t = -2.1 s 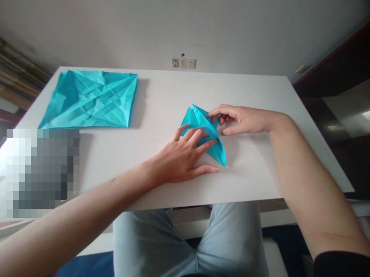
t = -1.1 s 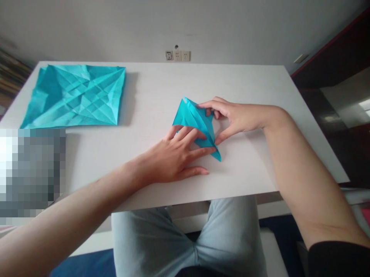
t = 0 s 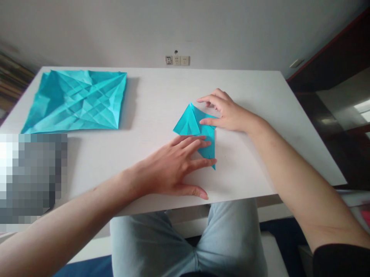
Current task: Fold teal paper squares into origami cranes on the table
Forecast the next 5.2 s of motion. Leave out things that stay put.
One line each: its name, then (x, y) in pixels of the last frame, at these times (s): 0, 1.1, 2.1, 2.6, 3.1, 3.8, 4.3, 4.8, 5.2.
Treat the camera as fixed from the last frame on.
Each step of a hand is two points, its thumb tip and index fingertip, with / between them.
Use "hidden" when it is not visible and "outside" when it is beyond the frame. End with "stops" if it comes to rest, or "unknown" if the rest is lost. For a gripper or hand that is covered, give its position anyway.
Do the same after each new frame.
partly folded teal origami crane: (198, 132) (200, 136) (195, 129) (192, 126) (191, 130) (191, 134) (191, 127) (189, 121) (189, 119)
left hand: (207, 194)/(215, 163) (202, 181)/(202, 165) (188, 135)/(182, 125) (180, 124)/(170, 115) (176, 121)/(179, 116) (175, 124)/(181, 125) (177, 121)/(174, 121) (174, 116)/(171, 115) (178, 116)/(172, 99)
right hand: (198, 125)/(194, 105) (195, 119)/(189, 111) (200, 123)/(198, 119) (194, 124)/(198, 115) (198, 125)/(198, 121) (202, 125)/(196, 124) (195, 125)/(202, 117) (193, 118)/(201, 110) (193, 116)/(196, 97)

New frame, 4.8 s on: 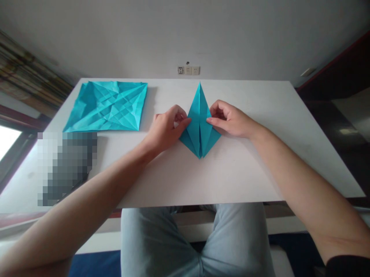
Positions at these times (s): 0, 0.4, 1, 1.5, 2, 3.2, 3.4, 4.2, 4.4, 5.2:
partly folded teal origami crane: (199, 125) (201, 124) (201, 130) (201, 120) (200, 132) (196, 137) (197, 134) (194, 130) (189, 129) (191, 119)
left hand: (187, 121)/(184, 120) (191, 121)/(186, 107) (199, 121)/(197, 120) (205, 115)/(201, 118) (190, 127)/(188, 111) (191, 132)/(195, 125) (188, 128)/(189, 123) (186, 122)/(182, 116) (184, 122)/(178, 108) (198, 138)/(197, 132)
right hand: (204, 123)/(212, 117) (204, 121)/(207, 105) (212, 114)/(199, 104) (199, 116)/(208, 84) (205, 129)/(204, 113) (206, 138)/(202, 132) (210, 131)/(208, 130) (211, 136)/(208, 132) (214, 140)/(202, 131) (203, 134)/(202, 129)

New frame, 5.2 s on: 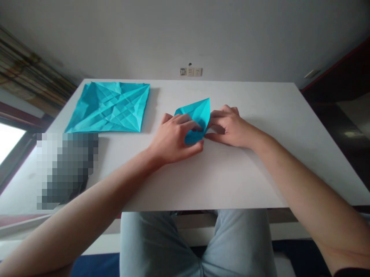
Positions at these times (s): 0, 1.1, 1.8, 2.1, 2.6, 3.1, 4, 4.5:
partly folded teal origami crane: (193, 121) (197, 119) (203, 121) (201, 120) (202, 119) (204, 119) (207, 129) (204, 134)
left hand: (200, 140)/(199, 134) (201, 131)/(197, 134) (200, 131)/(196, 134) (198, 131)/(196, 127) (198, 129)/(198, 123) (199, 128)/(200, 122) (199, 134)/(204, 135) (195, 135)/(196, 130)
right hand: (205, 136)/(204, 131) (206, 125)/(205, 122) (211, 124)/(217, 124) (212, 124)/(217, 117) (211, 119)/(217, 118) (216, 110)/(214, 101) (214, 130)/(206, 123) (212, 145)/(204, 117)

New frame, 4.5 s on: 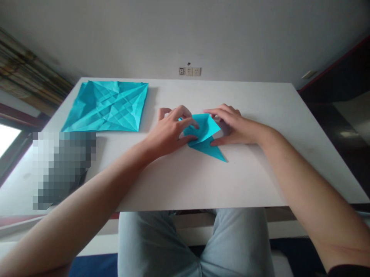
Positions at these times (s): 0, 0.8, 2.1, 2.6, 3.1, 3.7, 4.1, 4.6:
partly folded teal origami crane: (203, 134) (201, 138) (206, 142) (210, 142) (207, 141) (207, 142) (205, 142) (203, 144)
left hand: (193, 134)/(194, 130) (191, 135)/(191, 124) (193, 145)/(212, 140) (206, 160)/(215, 143) (195, 141)/(206, 143) (195, 142)/(204, 144) (199, 163)/(206, 146) (204, 152)/(202, 146)
right hand: (211, 145)/(202, 117) (212, 144)/(209, 130) (212, 133)/(209, 130) (226, 145)/(220, 142) (222, 142)/(218, 139) (220, 144)/(222, 141) (217, 139)/(210, 132) (210, 141)/(202, 122)

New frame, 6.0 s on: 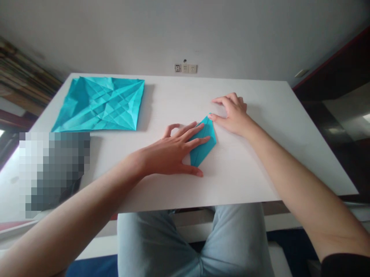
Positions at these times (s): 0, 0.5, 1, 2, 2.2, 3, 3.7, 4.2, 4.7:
partly folded teal origami crane: (202, 142) (202, 141) (203, 143) (207, 143) (201, 147) (184, 154) (184, 158) (185, 162) (183, 161)
left hand: (202, 173)/(209, 139) (202, 174)/(209, 140) (205, 170)/(206, 129) (207, 169)/(208, 135) (212, 138)/(206, 130) (207, 134)/(201, 142) (206, 133)/(200, 137) (205, 135)/(200, 139) (205, 136)/(200, 140)
right hand: (209, 117)/(212, 104) (214, 108)/(214, 104) (211, 114)/(213, 112) (216, 104)/(218, 98) (209, 107)/(212, 103) (210, 131)/(212, 125) (208, 130)/(215, 126) (207, 129)/(213, 129) (205, 123)/(212, 125)

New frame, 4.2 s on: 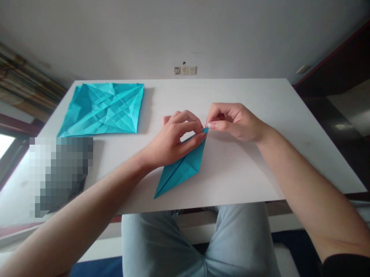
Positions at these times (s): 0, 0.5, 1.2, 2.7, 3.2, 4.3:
partly folded teal origami crane: (184, 162) (183, 162) (184, 159) (196, 136) (196, 137) (196, 132)
left hand: (204, 136)/(199, 140) (203, 137)/(199, 141) (202, 133)/(199, 136) (200, 151)/(203, 128) (200, 167)/(199, 125) (190, 131)/(191, 127)
right hand: (205, 129)/(211, 129) (203, 123)/(211, 125) (200, 130)/(205, 128) (203, 129)/(196, 118) (201, 127)/(194, 117) (202, 139)/(197, 128)

